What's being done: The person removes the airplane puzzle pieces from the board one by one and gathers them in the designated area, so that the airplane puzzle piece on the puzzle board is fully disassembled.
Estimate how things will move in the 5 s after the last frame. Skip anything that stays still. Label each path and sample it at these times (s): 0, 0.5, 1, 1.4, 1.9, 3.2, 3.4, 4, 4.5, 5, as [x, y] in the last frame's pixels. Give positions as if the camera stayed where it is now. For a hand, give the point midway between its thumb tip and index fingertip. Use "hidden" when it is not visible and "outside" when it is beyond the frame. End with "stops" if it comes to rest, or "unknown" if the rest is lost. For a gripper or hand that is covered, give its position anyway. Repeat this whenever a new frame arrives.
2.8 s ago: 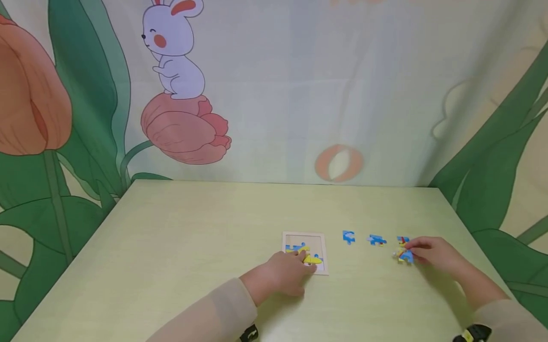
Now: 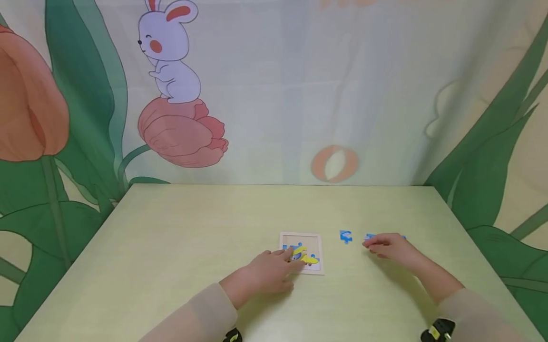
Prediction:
yellow puzzle piece with blue patches: [299, 252] [299, 252] [299, 252] [300, 253] [300, 252] [314, 250] [320, 250] [338, 250] [355, 250] [372, 253]
right hand: [358, 240] [314, 242] [304, 245] [304, 245] [302, 242] [315, 241] [321, 240] [337, 240] [354, 239] [369, 242]

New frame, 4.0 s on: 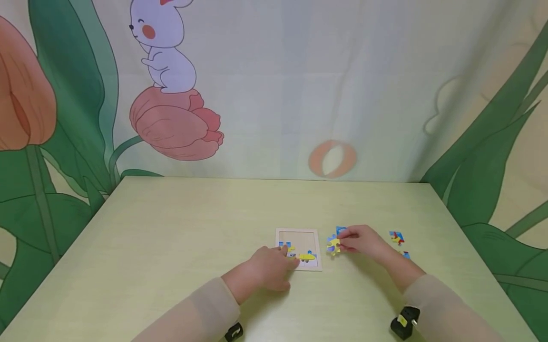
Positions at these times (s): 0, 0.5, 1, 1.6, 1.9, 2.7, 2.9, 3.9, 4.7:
yellow puzzle piece with blue patches: [334, 246] [351, 246] [368, 249] [373, 252] [373, 251] [373, 254] [373, 254] hidden [373, 255]
right hand: [333, 236] [350, 235] [365, 238] [369, 242] [368, 241] [369, 243] [369, 242] [328, 233] [295, 241]

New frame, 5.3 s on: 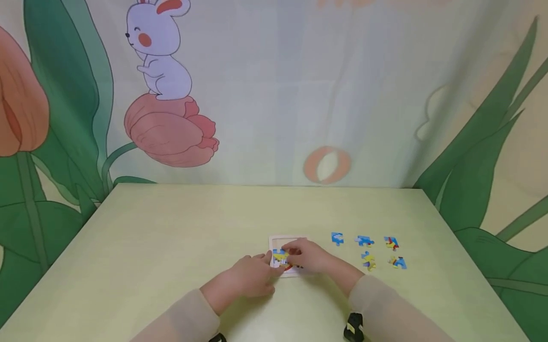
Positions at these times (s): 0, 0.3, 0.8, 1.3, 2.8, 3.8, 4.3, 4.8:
blue and yellow airplane nose puzzle piece: [280, 256] [280, 254] [279, 254] [281, 252] [340, 258] stops
left hand: [279, 271] [279, 269] [279, 272] [279, 271] [279, 279] [286, 275] [296, 284] [296, 284]
right hand: [283, 248] [282, 245] [282, 244] [284, 242] [339, 249] [324, 246] [303, 255] [302, 256]

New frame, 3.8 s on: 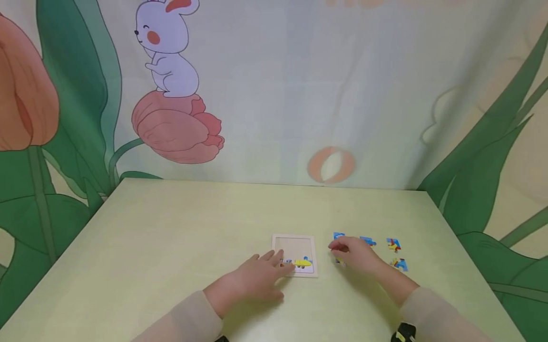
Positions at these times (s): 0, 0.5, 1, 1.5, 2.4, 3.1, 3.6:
white and yellow corner puzzle piece with blue tab: [307, 266] [307, 266] [307, 266] [305, 266] [307, 264] [317, 262] [331, 260]
left hand: [288, 273] [297, 283] stops
right hand: [326, 245] [304, 254] [304, 255] [301, 252] [302, 252] [313, 249] [328, 248]

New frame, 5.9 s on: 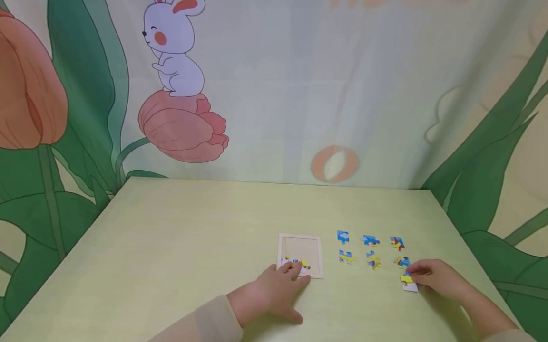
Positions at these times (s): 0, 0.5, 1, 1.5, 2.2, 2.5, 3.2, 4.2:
white and yellow puzzle piece with red stripe: [301, 267] [301, 267] [301, 267] [298, 265] [316, 262] [333, 262] [364, 268] [380, 279]
left hand: [304, 287] [294, 283] [291, 283] stops
right hand: [398, 267] [387, 258] [310, 257] [301, 259] [315, 252] [332, 252] [359, 257] [372, 266]

